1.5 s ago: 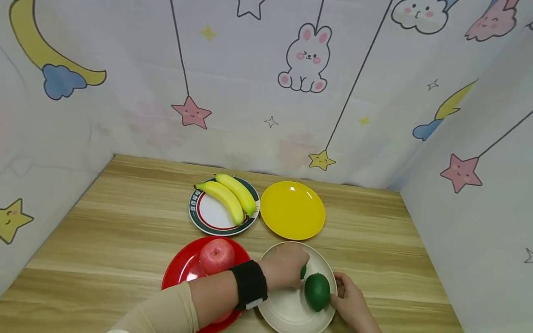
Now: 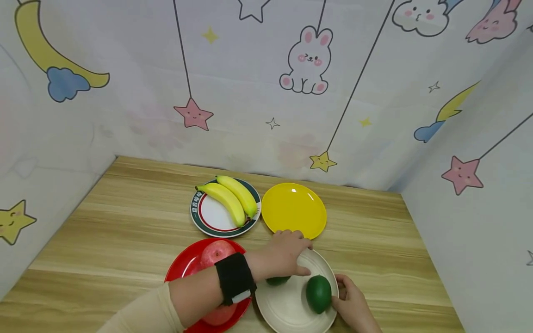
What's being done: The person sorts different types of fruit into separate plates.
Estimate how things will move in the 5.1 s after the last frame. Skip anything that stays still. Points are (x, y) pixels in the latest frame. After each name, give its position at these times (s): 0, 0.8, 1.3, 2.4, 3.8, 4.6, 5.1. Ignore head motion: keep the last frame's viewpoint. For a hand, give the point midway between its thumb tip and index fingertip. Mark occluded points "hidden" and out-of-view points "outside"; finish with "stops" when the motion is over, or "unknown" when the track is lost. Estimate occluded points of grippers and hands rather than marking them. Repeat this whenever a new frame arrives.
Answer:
left hand: (306, 259) (273, 213) (237, 201) (225, 205) (225, 206) (222, 208) (225, 204)
right hand: (325, 284) (326, 284) (326, 285) (325, 285) (326, 227) (317, 212) (315, 212)

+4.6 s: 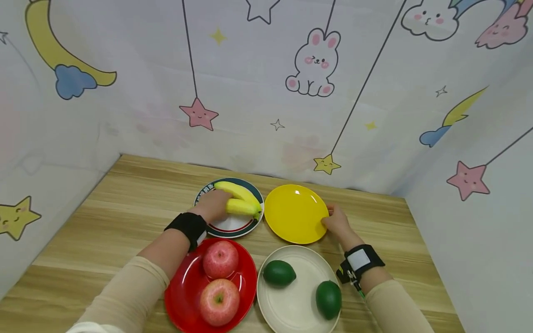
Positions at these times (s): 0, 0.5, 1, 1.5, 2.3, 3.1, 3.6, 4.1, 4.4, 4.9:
yellow banana: (231, 205) (233, 200) (239, 194) (258, 188) (295, 199) (298, 217) stops
left hand: (225, 209) (228, 205) (232, 198) (253, 194) (284, 203) (288, 216) (292, 221) (297, 219) (299, 215) (301, 206)

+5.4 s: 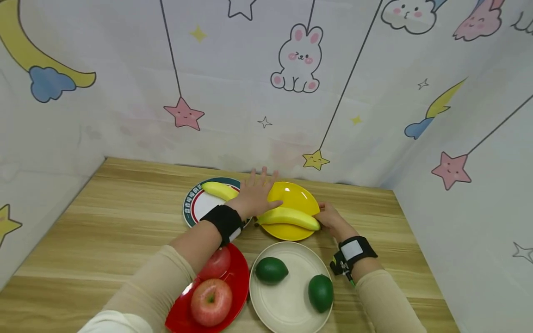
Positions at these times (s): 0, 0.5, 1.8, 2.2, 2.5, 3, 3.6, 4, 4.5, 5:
yellow banana: (224, 191) (224, 191) (235, 198) (235, 200) (234, 202) (233, 206) (233, 199) (233, 189) (238, 187) (251, 188)
left hand: (276, 186) (254, 184) (238, 202) (238, 206) (235, 206) (228, 208) (231, 201) (228, 192) (232, 192) (244, 195)

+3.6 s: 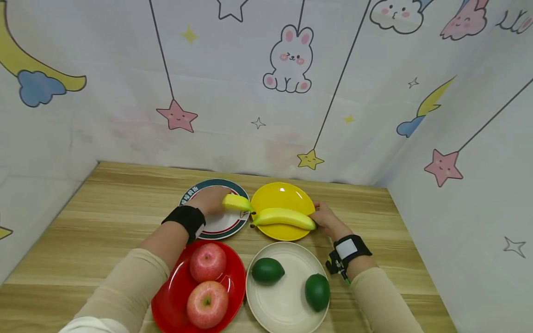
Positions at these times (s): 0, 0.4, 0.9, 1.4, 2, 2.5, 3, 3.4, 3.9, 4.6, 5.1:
yellow banana: (228, 201) (228, 190) (233, 188) (246, 189) (260, 198) (267, 198) (278, 197) stops
left hand: (226, 203) (223, 194) (227, 194) (239, 196) (256, 200) (261, 199) (273, 193) (272, 200) (271, 199) (259, 192) (238, 183)

